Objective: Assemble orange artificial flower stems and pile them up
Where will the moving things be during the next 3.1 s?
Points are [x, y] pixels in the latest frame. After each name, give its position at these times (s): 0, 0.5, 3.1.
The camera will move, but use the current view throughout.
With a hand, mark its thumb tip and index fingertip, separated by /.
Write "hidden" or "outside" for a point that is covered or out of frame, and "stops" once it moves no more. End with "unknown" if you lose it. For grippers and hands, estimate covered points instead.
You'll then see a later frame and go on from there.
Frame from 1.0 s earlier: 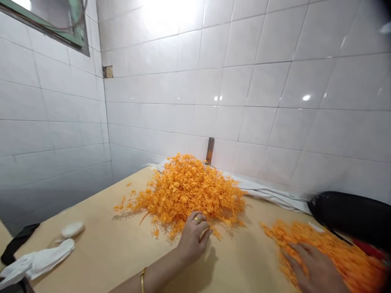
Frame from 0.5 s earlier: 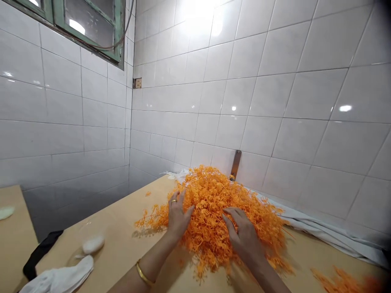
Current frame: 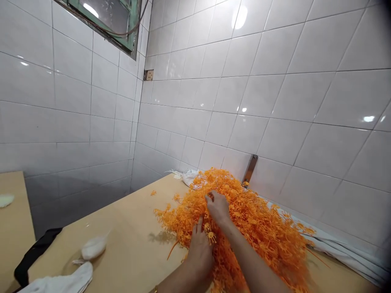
left hand: [215, 248]/[217, 235] [205, 248]/[216, 240] [223, 184]/[221, 182]
right hand: [208, 193]/[210, 194] [278, 175]/[278, 186] unknown

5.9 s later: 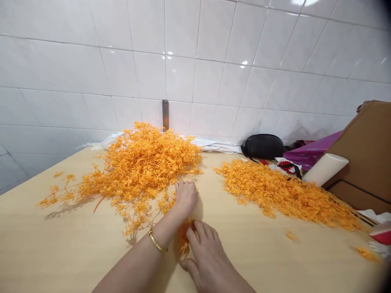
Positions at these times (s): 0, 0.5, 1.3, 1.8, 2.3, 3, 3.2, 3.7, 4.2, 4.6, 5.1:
branching orange artificial flower stem: [174, 218] [175, 230] [178, 225] [176, 229] [173, 227] [176, 230] [177, 228] [196, 216] [198, 219] [196, 221] [195, 216]
left hand: [195, 190]/[195, 191] [201, 190]/[200, 189] [203, 200]/[199, 209] [201, 196]/[199, 205] [195, 190]/[195, 199] [197, 190]/[204, 185] [191, 186]/[197, 179] [202, 196]/[201, 193] [199, 204]/[207, 203] [201, 201]/[206, 195] [198, 193]/[200, 197]
right hand: [187, 262]/[185, 234] [202, 185]/[201, 190] [220, 180]/[220, 183] [209, 185]/[213, 193] [202, 187]/[203, 194] [229, 177]/[227, 175] [199, 196]/[198, 188] [207, 189]/[211, 192] [209, 184]/[211, 190] [234, 179]/[236, 174] [210, 194]/[207, 193]

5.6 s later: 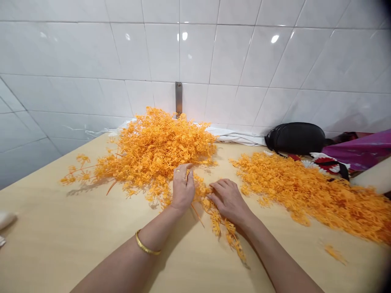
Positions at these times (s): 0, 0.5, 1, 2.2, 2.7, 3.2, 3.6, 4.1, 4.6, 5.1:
branching orange artificial flower stem: [203, 203] [205, 209] [213, 208] [210, 221] [213, 227] [210, 226] [216, 216] [213, 222] [205, 222] [211, 226]
left hand: [192, 172]/[195, 168] [197, 183]/[197, 185] [207, 178]/[206, 182] [215, 197]/[204, 204] [214, 196]/[206, 203] [211, 189]/[206, 195] [209, 181]/[205, 188] [214, 190]/[211, 197] [211, 188]/[206, 194] [214, 190]/[219, 191]
right hand: [211, 194]/[209, 188] [218, 197]/[218, 200] [224, 179]/[221, 178] [271, 168]/[264, 176] [221, 182]/[224, 190] [267, 168]/[263, 175] [229, 173]/[227, 178] [231, 183]/[232, 190] [254, 176]/[246, 178] [224, 178]/[218, 174]

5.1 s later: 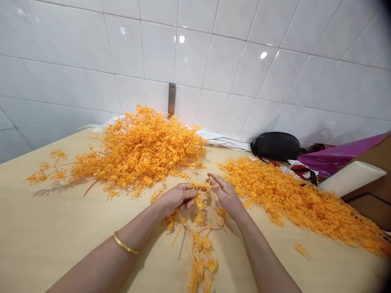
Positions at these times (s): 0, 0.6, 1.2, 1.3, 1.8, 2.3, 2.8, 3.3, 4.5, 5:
branching orange artificial flower stem: [195, 228] [193, 233] [200, 230] [198, 229] [201, 216] [204, 211] [209, 223] [206, 223] [204, 217] [200, 212]
left hand: [201, 192]/[205, 193] [204, 197]/[199, 205] [205, 199]/[197, 206] [204, 195]/[195, 204] [199, 186]/[193, 197] [199, 188]/[196, 190] [206, 193]/[204, 205] [208, 192]/[206, 203] [196, 184]/[193, 194] [194, 179]/[195, 185]
right hand: [211, 180]/[205, 176] [250, 174]/[245, 179] [203, 186]/[203, 193] [207, 182]/[208, 191] [254, 174]/[249, 180] [209, 181]/[211, 188] [215, 180]/[215, 188] [225, 183]/[222, 186] [248, 176]/[248, 177] [197, 195]/[197, 194]

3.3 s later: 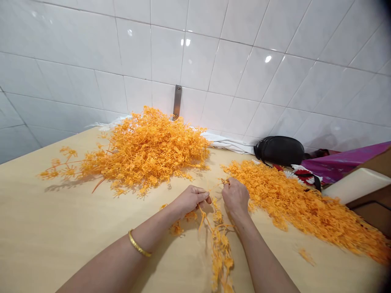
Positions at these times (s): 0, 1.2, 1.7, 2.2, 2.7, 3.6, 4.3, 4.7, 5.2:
branching orange artificial flower stem: [211, 225] [209, 218] [204, 213] [197, 205] [190, 215] [200, 204] [208, 205] [199, 206] [199, 211]
left hand: [212, 193]/[211, 205] [201, 185]/[198, 195] [199, 181]/[200, 187] [188, 171]/[188, 179] [193, 177]/[191, 186] [192, 184]/[188, 191] [211, 186]/[209, 190] [210, 190]/[206, 199] [210, 194]/[209, 195]
right hand: [229, 185]/[226, 188] [252, 179]/[251, 180] [201, 196]/[201, 195] [221, 193]/[222, 200] [204, 200]/[200, 195] [239, 184]/[236, 181] [226, 192]/[218, 185] [223, 191]/[220, 195] [221, 201]/[213, 193]

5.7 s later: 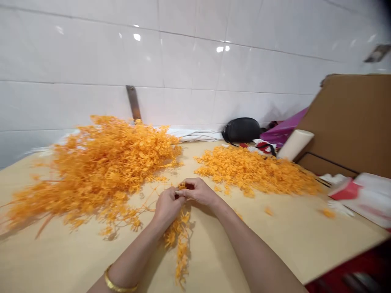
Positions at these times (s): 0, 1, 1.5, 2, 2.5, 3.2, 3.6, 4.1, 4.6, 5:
branching orange artificial flower stem: [172, 220] [172, 221] [170, 216] [159, 220] [174, 215] [172, 220] [175, 220] [171, 220] [178, 207] [181, 209]
left hand: [185, 197]/[185, 200] [188, 191]/[184, 200] [182, 185]/[179, 194] [182, 181]/[178, 193] [184, 184]/[179, 193] [187, 190]/[183, 197] [188, 186]/[184, 197] [179, 181]/[183, 190] [179, 179]/[181, 186] [195, 206]/[194, 199]
right hand: [177, 193]/[183, 196] [236, 206]/[232, 197] [193, 183]/[191, 174] [208, 167]/[211, 176] [185, 188]/[190, 196] [186, 195]/[183, 195] [191, 181]/[194, 191] [212, 174]/[212, 166] [180, 200]/[188, 204] [189, 187]/[196, 193]

